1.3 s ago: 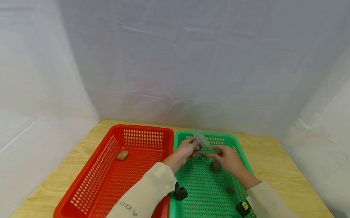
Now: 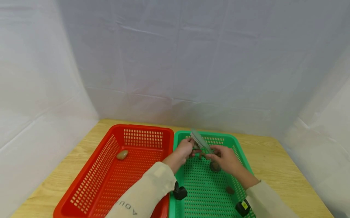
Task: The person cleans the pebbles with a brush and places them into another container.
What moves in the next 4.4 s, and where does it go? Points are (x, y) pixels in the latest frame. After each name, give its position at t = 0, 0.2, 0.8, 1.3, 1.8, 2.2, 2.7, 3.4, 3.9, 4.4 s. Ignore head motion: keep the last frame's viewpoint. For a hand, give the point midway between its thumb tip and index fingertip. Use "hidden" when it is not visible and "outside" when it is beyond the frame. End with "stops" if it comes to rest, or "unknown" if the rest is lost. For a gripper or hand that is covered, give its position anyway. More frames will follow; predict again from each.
gray-green scrub brush: (205, 145) (206, 144) (207, 138) (203, 146) (206, 144) (209, 140) (203, 140) (208, 146) (208, 139) (204, 147)

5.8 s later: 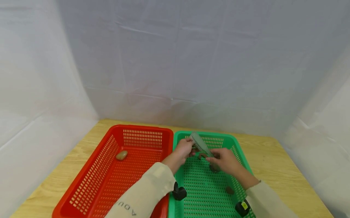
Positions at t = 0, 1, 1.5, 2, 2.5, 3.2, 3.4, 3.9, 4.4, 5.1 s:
gray-green scrub brush: (204, 148) (205, 141) (203, 146) (210, 141) (203, 143) (206, 146) (209, 143) (209, 139) (203, 148) (213, 143)
right hand: (200, 154) (201, 150) (200, 153) (205, 150) (199, 152) (203, 154) (205, 153) (204, 147) (200, 154) (209, 154)

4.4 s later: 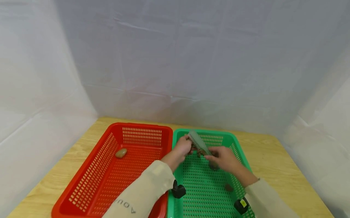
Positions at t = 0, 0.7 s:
gray-green scrub brush: (202, 146) (212, 142)
right hand: (199, 153) (208, 153)

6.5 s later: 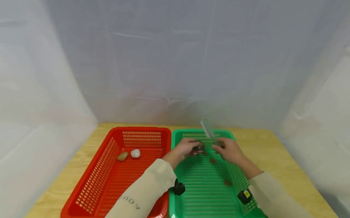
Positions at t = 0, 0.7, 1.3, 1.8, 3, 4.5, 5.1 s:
gray-green scrub brush: (211, 134) (202, 140) (203, 145) (206, 140) (201, 144) (200, 142) (201, 145)
right hand: (208, 144) (199, 148) (199, 152) (202, 149) (197, 150) (196, 148) (197, 151)

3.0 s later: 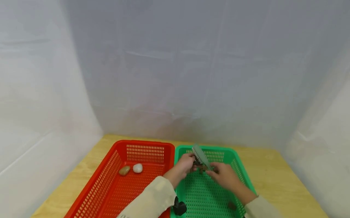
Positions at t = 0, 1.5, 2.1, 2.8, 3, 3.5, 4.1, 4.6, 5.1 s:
gray-green scrub brush: (205, 160) (204, 158) (205, 161) (212, 149) (210, 151) (206, 159) (208, 158) (208, 152) (204, 157)
right hand: (201, 166) (200, 165) (201, 168) (207, 159) (205, 160) (202, 169) (205, 167) (204, 160) (201, 166)

